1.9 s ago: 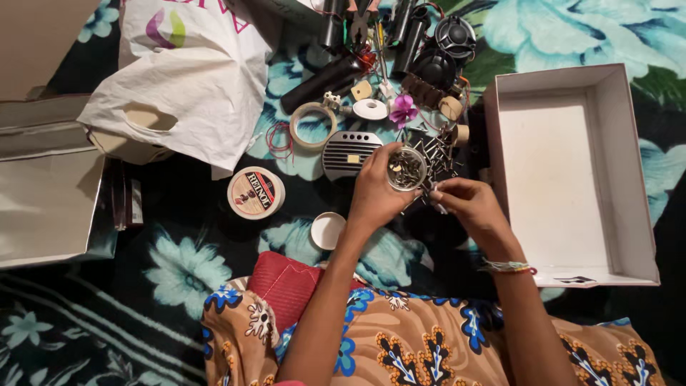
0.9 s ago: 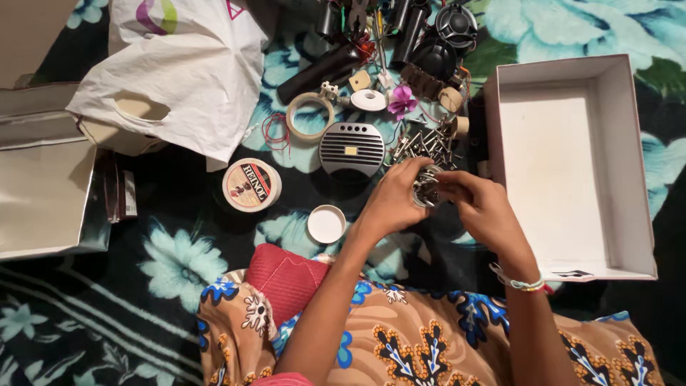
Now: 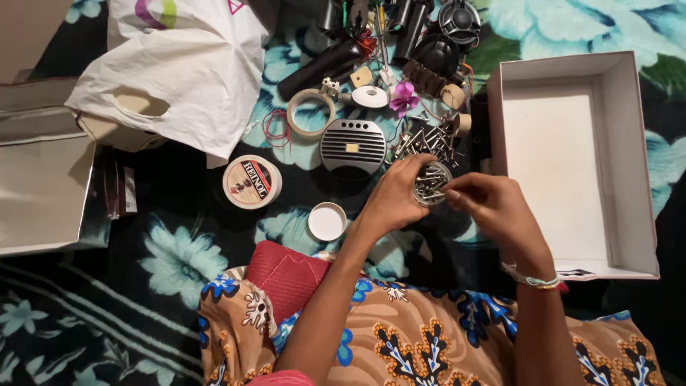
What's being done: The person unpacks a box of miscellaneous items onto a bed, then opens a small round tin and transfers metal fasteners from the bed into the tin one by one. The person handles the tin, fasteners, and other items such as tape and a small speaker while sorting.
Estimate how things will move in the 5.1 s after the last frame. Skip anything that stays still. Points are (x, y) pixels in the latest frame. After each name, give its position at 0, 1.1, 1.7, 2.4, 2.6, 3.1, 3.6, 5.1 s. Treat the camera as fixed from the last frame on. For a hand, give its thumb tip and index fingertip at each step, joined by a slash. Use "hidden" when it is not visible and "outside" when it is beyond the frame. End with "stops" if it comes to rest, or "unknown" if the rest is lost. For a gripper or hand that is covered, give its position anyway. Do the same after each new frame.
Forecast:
small clear round jar: (431, 183) (432, 183) (429, 184) (391, 146) (391, 147) (391, 149) (393, 151) (420, 164)
bunch of metal fasteners: hidden hidden hidden hidden hidden hidden (423, 182) (456, 196)
left hand: (428, 202)/(433, 159) (427, 203)/(435, 158) (422, 198)/(437, 159) (409, 166)/(380, 122) (409, 167)/(381, 123) (410, 169)/(380, 124) (411, 169)/(384, 124) (430, 183)/(415, 137)
right hand: (451, 197)/(449, 190) (451, 182)/(448, 176) (430, 195)/(422, 183) (444, 194)/(467, 172) (431, 189)/(450, 167) (426, 188)/(435, 187) (407, 184)/(434, 169) (477, 190)/(448, 179)

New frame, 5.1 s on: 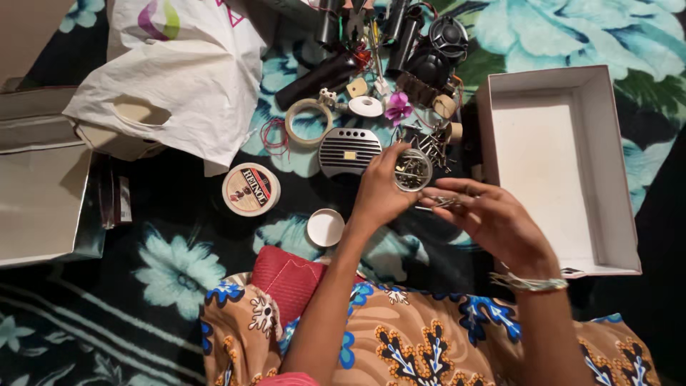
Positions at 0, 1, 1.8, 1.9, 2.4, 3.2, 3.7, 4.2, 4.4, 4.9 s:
small clear round jar: (412, 170) (433, 196) (378, 151) (374, 148) (382, 150) (392, 152) (401, 162) (409, 166) (406, 164) (369, 144)
bunch of metal fasteners: hidden hidden hidden hidden (432, 161) (418, 163) (435, 163) (414, 163) hidden hidden
left hand: (421, 189)/(407, 145) (432, 211)/(436, 171) (398, 170)/(370, 128) (394, 166)/(364, 125) (399, 169)/(370, 124) (407, 174)/(384, 129) (412, 176)/(394, 136) (421, 185)/(407, 141) (418, 186)/(403, 138) (391, 161)/(358, 123)
right hand: (467, 195)/(440, 185) (452, 207)/(441, 173) (456, 213)/(467, 198) (452, 207)/(465, 192) (419, 162)/(449, 150) (420, 158)/(419, 157) (449, 169)/(431, 151) (420, 164)/(420, 157) (427, 177)/(410, 150) (449, 153)/(444, 138)

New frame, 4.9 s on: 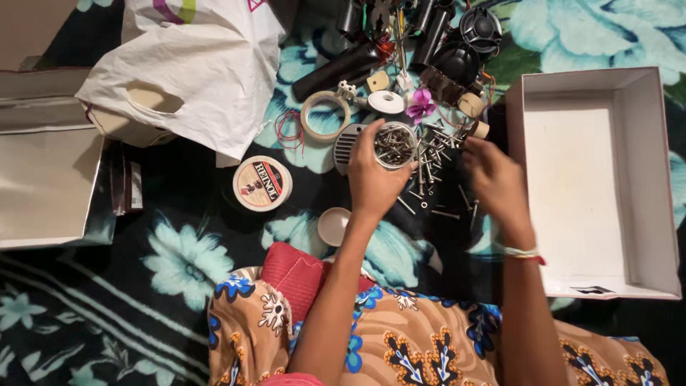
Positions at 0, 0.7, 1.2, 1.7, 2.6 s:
small clear round jar: (393, 146) (403, 148) (403, 149) (410, 155) (414, 157)
bunch of metal fasteners: hidden (446, 137) (432, 156) (465, 175) (466, 184)
small brown tape roll: (479, 131) (494, 108) stops
left hand: (415, 164)/(383, 124) (418, 167)/(390, 123) (418, 167)/(392, 122) (424, 174)/(403, 129) (426, 178)/(407, 131)
right hand: (474, 158)/(469, 142) (431, 135)/(468, 130) (440, 156)/(435, 150) (484, 180)/(459, 164) (479, 179)/(464, 175)

